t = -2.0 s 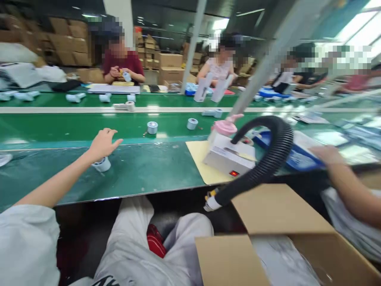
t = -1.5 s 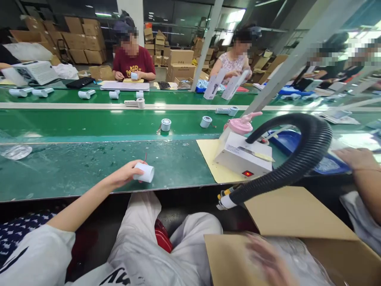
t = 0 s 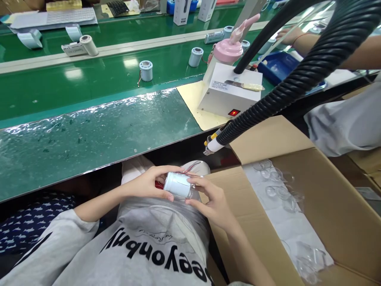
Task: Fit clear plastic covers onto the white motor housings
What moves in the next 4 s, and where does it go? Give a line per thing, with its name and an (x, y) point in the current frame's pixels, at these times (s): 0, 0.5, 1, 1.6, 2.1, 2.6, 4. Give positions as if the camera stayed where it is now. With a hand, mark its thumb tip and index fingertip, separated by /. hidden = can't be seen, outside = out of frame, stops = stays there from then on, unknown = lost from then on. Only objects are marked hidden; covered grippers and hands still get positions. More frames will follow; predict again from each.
white motor housing: (177, 185) (178, 189) (178, 190) (179, 192) (178, 186) (180, 188) (184, 197)
left hand: (176, 203)/(187, 171) (173, 207)/(189, 176) (173, 207)/(189, 177) (171, 211)/(189, 179) (175, 203)/(183, 175) (173, 209)/(188, 176) (174, 212)/(191, 184)
right hand: (183, 199)/(184, 182) (186, 200)/(187, 180) (192, 189)/(186, 181) (194, 177)/(181, 189) (192, 184)/(187, 179) (190, 204)/(185, 176) (195, 198)/(187, 190)

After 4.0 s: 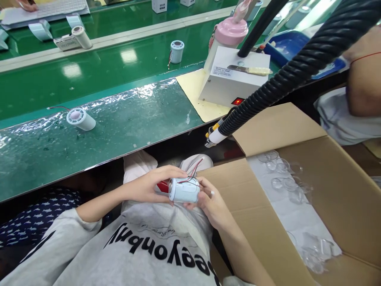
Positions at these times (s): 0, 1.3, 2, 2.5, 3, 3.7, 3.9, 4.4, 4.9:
white motor housing: (184, 191) (121, 50) stops
white motor housing: (81, 119) (81, 119) (121, 152) (159, 182) (170, 175) (176, 181) (177, 184) (177, 187) (178, 189)
clear plastic cover: (189, 191) (123, 56) stops
clear plastic cover: hidden hidden (311, 186) (186, 174) (187, 179) (193, 190) stops
left hand: (175, 206)/(192, 178) (111, 61)/(92, 63) unknown
right hand: (196, 192)/(188, 184) (282, 175)/(285, 176) (363, 188)/(308, 178) (181, 180)/(172, 165) (180, 180)/(181, 186) (182, 197)/(181, 183) (184, 198)/(184, 181) (189, 193)/(185, 179) (193, 182)/(187, 180)

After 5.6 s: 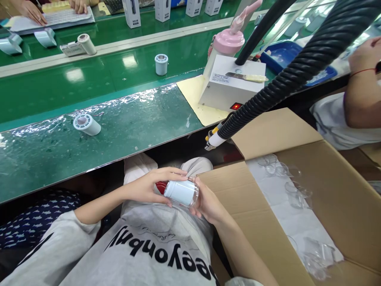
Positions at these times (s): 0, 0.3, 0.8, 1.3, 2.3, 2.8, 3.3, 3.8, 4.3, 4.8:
white motor housing: (180, 192) (180, 192) (179, 188) (180, 191) (141, 107) (122, 66) stops
white motor housing: (87, 124) (87, 124) (87, 124) (87, 124) (87, 124) (87, 124) (134, 146) (168, 177) (170, 176) (173, 178)
clear plastic cover: (192, 195) (191, 194) (187, 190) (187, 193) (144, 111) (123, 70) stops
left hand: (173, 209)/(191, 180) (175, 206)/(190, 181) (177, 205)/(186, 174) (170, 206)/(186, 173) unknown
right hand: (193, 174)/(180, 184) (192, 173)/(177, 193) (186, 202)/(184, 187) (183, 205)/(180, 183) (272, 165)/(275, 165) unknown

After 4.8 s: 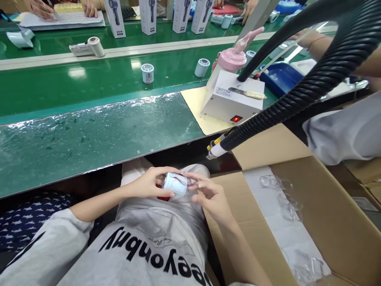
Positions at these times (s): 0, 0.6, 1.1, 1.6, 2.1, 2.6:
white motor housing: (176, 184) (176, 190) (177, 192) (177, 194) (178, 195) (176, 190)
clear plastic cover: (192, 188) (192, 196) (193, 195) (190, 197) (189, 197) (184, 193)
left hand: (176, 198)/(183, 174) (173, 209)/(187, 177) (172, 210)/(187, 180) (171, 211)/(186, 182) (171, 210)/(186, 184) (175, 204)/(182, 178)
right hand: (186, 194)/(186, 190) (183, 203)/(183, 185) (187, 200)/(185, 184) (191, 187)/(184, 188) (190, 180)/(176, 196) (181, 208)/(186, 189)

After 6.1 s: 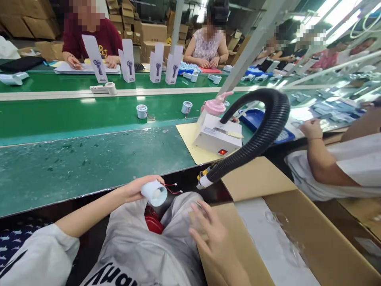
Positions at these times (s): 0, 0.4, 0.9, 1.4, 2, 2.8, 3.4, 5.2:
white motor housing: (154, 192) (165, 210) (170, 214) (170, 218) (170, 221) (171, 224) (170, 219) (144, 111)
clear plastic cover: (195, 216) (180, 216) (186, 217) (186, 227) (187, 227) (183, 230) (180, 223) (144, 114)
left hand: (159, 178)/(160, 185) (171, 216)/(171, 206) (168, 229)/(178, 205) (168, 239)/(180, 204) (165, 243)/(181, 209) (162, 246)/(181, 210) (168, 236)/(177, 206) unknown
right hand: (197, 226)/(193, 205) (172, 220)/(171, 219) (180, 214)/(181, 223) (176, 234)/(178, 212) (180, 231)/(180, 211) (186, 212)/(175, 223) (180, 230)/(179, 215) (233, 228)/(235, 214)

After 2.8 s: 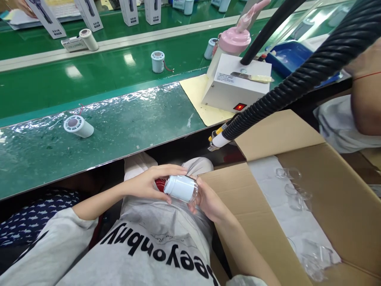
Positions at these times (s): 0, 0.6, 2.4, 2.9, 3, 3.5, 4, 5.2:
white motor housing: (180, 188) (179, 183) (132, 62) stops
white motor housing: (79, 126) (79, 126) hidden (68, 121) (62, 123) (117, 157) (166, 178) (173, 179)
clear plastic cover: (193, 191) (189, 185) (134, 67) stops
clear plastic cover: hidden hidden hidden hidden hidden (266, 170) (183, 170) (192, 186)
left hand: (172, 207)/(190, 174) (178, 198)/(185, 171) unknown
right hand: (196, 175)/(185, 186) (190, 192)/(188, 178) (242, 184)/(244, 173) unknown

